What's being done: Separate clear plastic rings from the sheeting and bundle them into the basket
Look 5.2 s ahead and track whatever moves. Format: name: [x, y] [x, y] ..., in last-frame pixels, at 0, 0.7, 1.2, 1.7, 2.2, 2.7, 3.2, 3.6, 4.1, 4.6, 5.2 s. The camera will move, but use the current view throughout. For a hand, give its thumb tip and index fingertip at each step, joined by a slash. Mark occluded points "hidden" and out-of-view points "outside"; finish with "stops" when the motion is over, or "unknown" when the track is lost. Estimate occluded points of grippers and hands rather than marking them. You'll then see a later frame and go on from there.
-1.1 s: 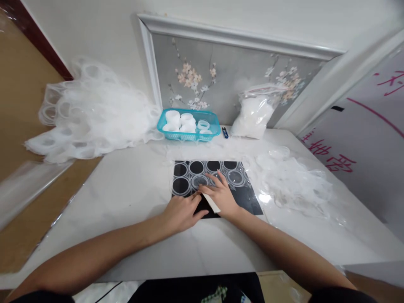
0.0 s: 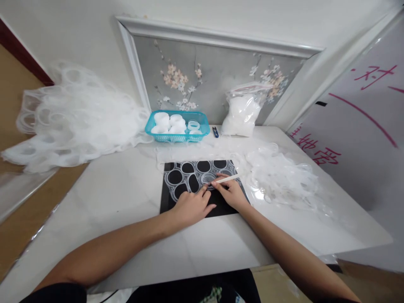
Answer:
flat wooden stick: [225, 179] [225, 179] [269, 156] [241, 175] [242, 176] [262, 169] [252, 169] [252, 174] [286, 141] [266, 166] [297, 163]
left hand: [213, 206]/[207, 194] [212, 207]/[207, 196] [210, 205]/[207, 192] [233, 200]/[226, 187] [234, 202]/[226, 187] [244, 199]/[231, 186] [249, 194]/[240, 179] [249, 194]/[240, 178] [250, 199]/[240, 179] stops
right hand: [212, 182]/[210, 188] [212, 183]/[209, 187] [249, 153]/[242, 155] [230, 175]/[226, 179] [229, 180]/[225, 182] [251, 163]/[245, 165] [244, 170]/[240, 172] [243, 174]/[235, 176] [275, 138]/[270, 140] [249, 166]/[244, 170] [280, 157]/[270, 155]

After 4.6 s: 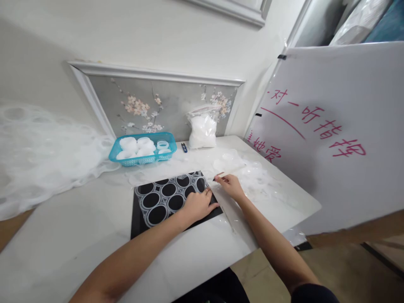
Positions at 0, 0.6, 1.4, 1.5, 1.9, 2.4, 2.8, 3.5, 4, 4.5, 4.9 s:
flat wooden stick: [229, 173] [249, 165] [229, 194] [229, 194] [186, 190] [152, 203] [155, 224] [173, 201] [174, 202] [176, 175] [190, 195]
clear plastic ring sheet: [170, 192] [171, 191] [177, 201] [175, 203] [173, 205] [173, 205] [171, 207] [171, 207] [172, 207] [170, 205] [173, 204]
left hand: [219, 204]/[212, 190] [220, 204]/[210, 191] [145, 243]/[136, 247] [136, 244]/[127, 248] [151, 246]/[146, 231] [156, 258]/[149, 237] [155, 255]/[147, 234] [156, 254]/[153, 229] [156, 252]/[153, 226] [156, 273]/[156, 227] [174, 251]/[169, 220]
right hand: [215, 176]/[213, 180] [236, 163]/[230, 163] [214, 195]/[211, 198] [214, 196]/[212, 197] [169, 202]/[168, 205] [136, 222]/[137, 226] [138, 231]/[134, 236] [155, 214]/[155, 217] [155, 214]/[153, 217] [173, 183]/[167, 186] [175, 205]/[175, 209]

